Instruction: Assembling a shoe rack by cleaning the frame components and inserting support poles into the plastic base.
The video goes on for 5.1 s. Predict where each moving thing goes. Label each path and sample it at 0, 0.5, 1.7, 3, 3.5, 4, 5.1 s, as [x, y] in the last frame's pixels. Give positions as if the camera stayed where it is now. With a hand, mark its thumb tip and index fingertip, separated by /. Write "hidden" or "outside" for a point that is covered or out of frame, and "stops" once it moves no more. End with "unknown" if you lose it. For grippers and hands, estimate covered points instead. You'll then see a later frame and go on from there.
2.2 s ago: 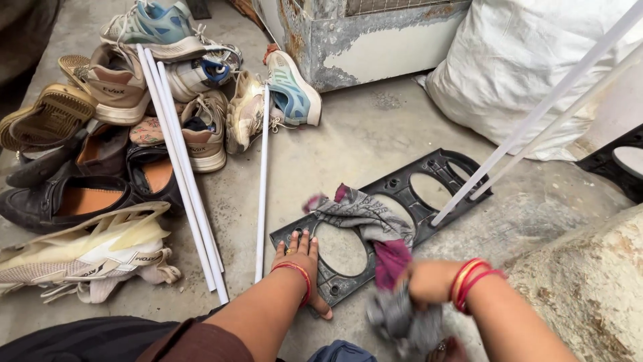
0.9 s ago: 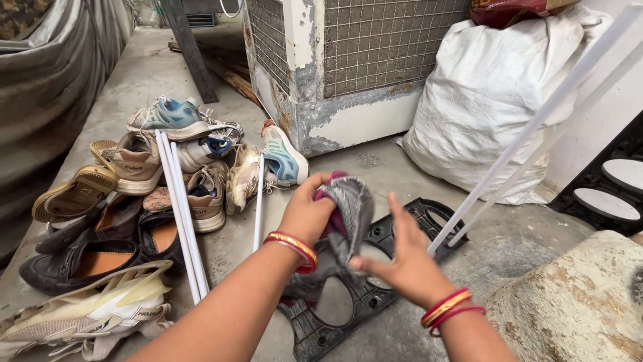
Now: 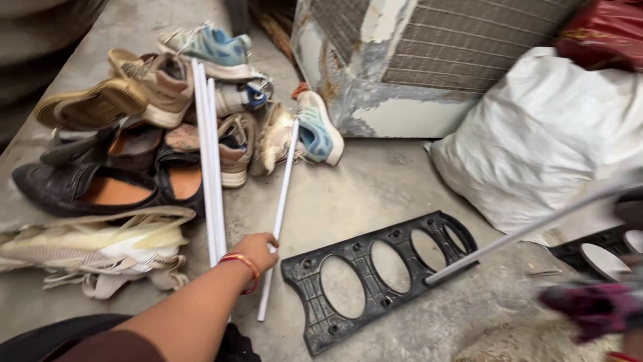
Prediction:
grey and magenta patterned cloth: [595, 305] [360, 316] [404, 282] [371, 284] [398, 273] [395, 196] [371, 215]
white plastic pole: [279, 216] [274, 208] [276, 213] [276, 211] [275, 214] [275, 220] [264, 203]
left hand: [275, 257]/[276, 247] [282, 253]/[284, 256] [283, 264]/[281, 262] [277, 267]/[277, 268] [280, 259]/[271, 241] [261, 267]/[255, 251] [257, 231]/[250, 245]
right hand: [437, 267]/[427, 251] [392, 301]/[365, 290] [421, 268]/[412, 263] [393, 301]/[377, 291] [429, 286]/[415, 265] [421, 196]/[426, 185] [490, 276]/[482, 263]

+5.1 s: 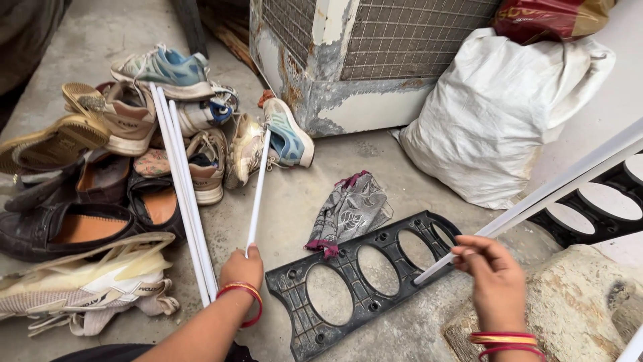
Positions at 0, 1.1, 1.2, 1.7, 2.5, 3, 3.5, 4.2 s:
white plastic pole: [254, 216] [472, 152] [461, 162] [464, 176] [472, 167] [471, 155] [478, 168] [494, 166]
left hand: [252, 244]/[247, 258] [385, 294]/[376, 286] [384, 299]/[381, 288] [390, 290]/[392, 278] [468, 193]/[457, 193] [513, 167]/[478, 201] [524, 191]/[486, 212] [517, 188]/[483, 208]
right hand: [468, 249]/[460, 238] [413, 246]/[418, 230] [416, 247]/[422, 234] [411, 261]/[418, 253] [408, 262]/[417, 248] [403, 268]/[407, 267] [406, 271]/[407, 247] [434, 264]/[431, 236]

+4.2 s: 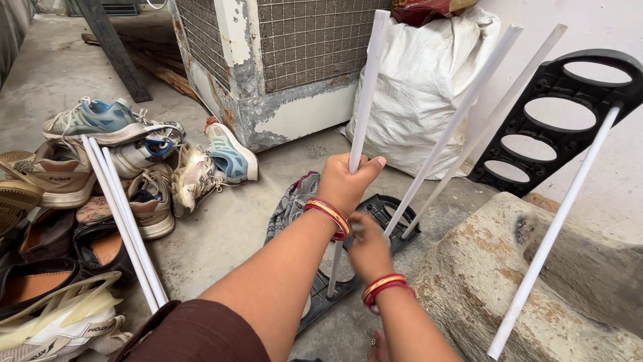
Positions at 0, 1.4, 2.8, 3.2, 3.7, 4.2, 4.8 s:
white plastic pole: [359, 146] [357, 149] [330, 156] [329, 159] [329, 154] stops
white plastic pole: [136, 229] [136, 229] [126, 239] [124, 239] [145, 246] [181, 161] [217, 176]
left hand: [382, 160]/[360, 184] [374, 163]/[371, 179] [146, 279]/[134, 269] [152, 278]/[138, 255] [168, 243]/[160, 249] [234, 213]/[235, 214] [266, 247]/[258, 276]
right hand: [356, 243]/[349, 219] [366, 11]/[370, 63] [322, 154]/[322, 170] stops

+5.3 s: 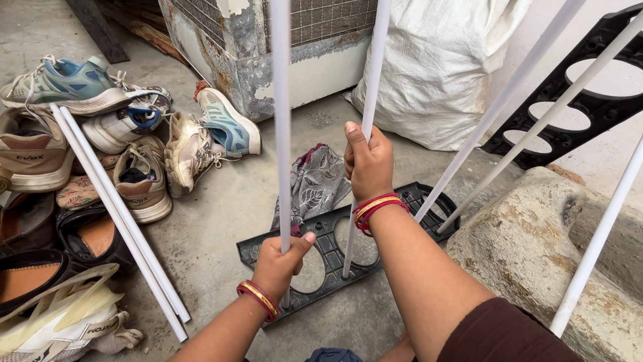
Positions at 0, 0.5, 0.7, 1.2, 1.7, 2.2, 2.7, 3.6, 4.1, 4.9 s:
black plastic rack side panel: [332, 251] [332, 251] [332, 251] [332, 251] [332, 251] [332, 251] [332, 251] [324, 245] [324, 236] [330, 233]
white plastic pole: [369, 121] [361, 122] [363, 122] [410, 120] [289, 89] stops
white plastic pole: [283, 151] [300, 151] [313, 152] [293, 137] [279, 135] [281, 144] [295, 158] [235, 130] [198, 118] [177, 126]
left hand: [312, 235]/[302, 263] [320, 246]/[300, 271] [324, 248]/[305, 273] [314, 240]/[297, 267] [310, 239]/[294, 269] [312, 241]/[295, 269] [317, 246]/[297, 273] [286, 219]/[270, 248] [234, 206]/[217, 233] [242, 201]/[230, 231]
right hand: [351, 122]/[349, 142] [346, 125]/[346, 146] [348, 133]/[347, 152] [366, 141]/[422, 98] [415, 114]/[524, 44] [228, 85]/[250, 68] [268, 52]/[317, 104] [307, 125]/[315, 96] [427, 162]/[431, 145] [404, 174]/[426, 150]

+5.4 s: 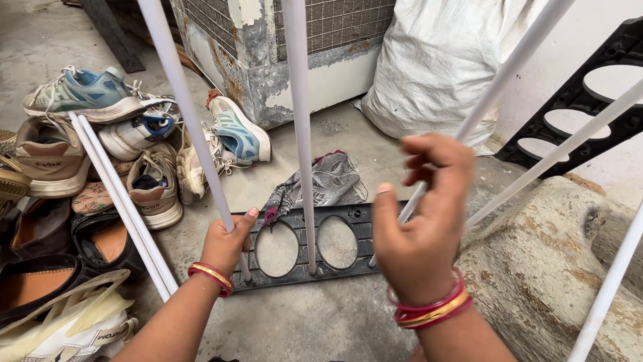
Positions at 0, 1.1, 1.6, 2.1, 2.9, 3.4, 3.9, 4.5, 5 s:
black plastic rack side panel: [327, 244] [236, 235] [236, 235] [236, 235] [236, 235] [269, 247] [283, 245] [295, 245] [286, 247]
white plastic pole: [199, 141] [225, 122] [225, 112] [205, 114] [209, 121] [174, 116] [195, 109] [218, 106] [232, 111]
left hand: [255, 211]/[245, 242] [262, 212]/[260, 219] [260, 209]/[264, 214] [259, 201]/[255, 227] [254, 286]/[261, 245] [235, 311]/[247, 256] [238, 302]/[253, 268] [237, 301]/[253, 267] [216, 242]/[215, 224]
right hand: [390, 187]/[412, 150] [166, 80]/[193, 122] [159, 76]/[165, 117] [138, 103]/[182, 129] [161, 35]/[177, 61] outside outside outside outside

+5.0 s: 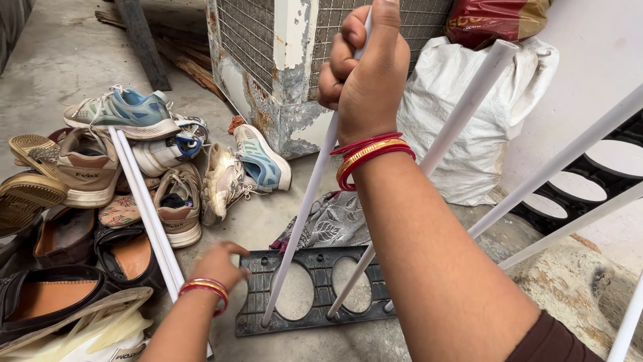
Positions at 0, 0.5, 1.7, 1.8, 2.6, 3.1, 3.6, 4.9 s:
white plastic pole: [321, 166] [309, 165] [305, 167] [306, 168] [320, 159] stops
white plastic pole: [159, 221] [150, 235] [142, 219] [150, 184] [239, 113] [247, 110] [247, 123] [264, 135]
left hand: [245, 273]/[244, 255] [188, 277]/[171, 260] [184, 258]/[167, 229] [187, 240]/[166, 203] [262, 211]/[265, 202] [279, 222]/[284, 214] [280, 224]/[285, 214] [280, 228]/[277, 212]
right hand: outside/[359, 45] outside/[344, 48] outside/[340, 60] outside/[339, 58] [399, 47]/[338, 99] [253, 192]/[257, 152] [262, 186]/[268, 180] [279, 175]/[283, 168]

